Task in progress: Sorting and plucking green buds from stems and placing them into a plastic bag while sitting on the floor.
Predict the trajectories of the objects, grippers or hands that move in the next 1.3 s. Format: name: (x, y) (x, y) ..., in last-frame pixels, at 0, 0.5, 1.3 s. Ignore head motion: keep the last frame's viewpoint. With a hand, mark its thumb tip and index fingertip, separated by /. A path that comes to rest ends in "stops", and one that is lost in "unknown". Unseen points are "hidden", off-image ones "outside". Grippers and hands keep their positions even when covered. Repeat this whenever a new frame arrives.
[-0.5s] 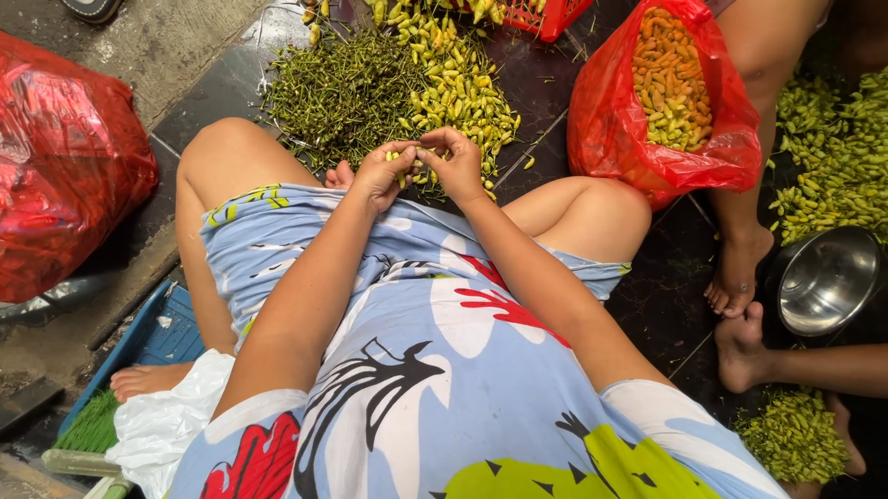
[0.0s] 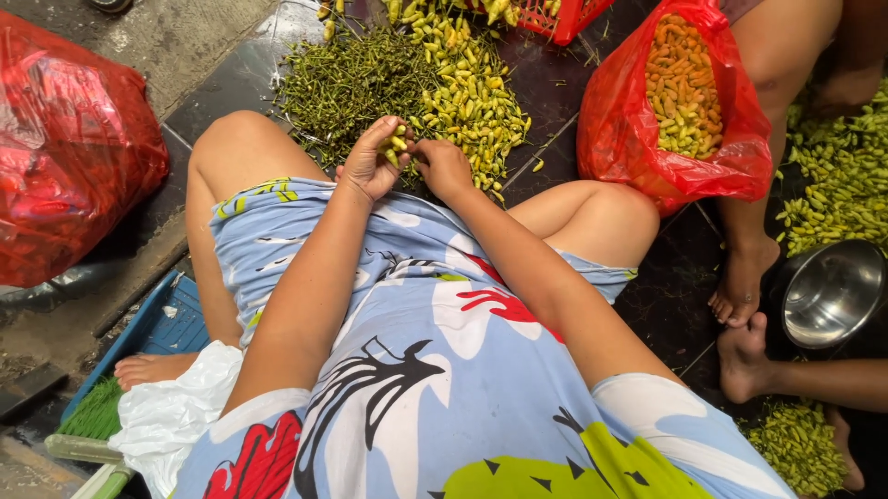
left hand: (397, 118)/(401, 122) (424, 145)/(423, 143) (414, 134)/(416, 132)
right hand: (417, 165)/(415, 152) (424, 147)/(422, 133) (427, 125)/(422, 109)

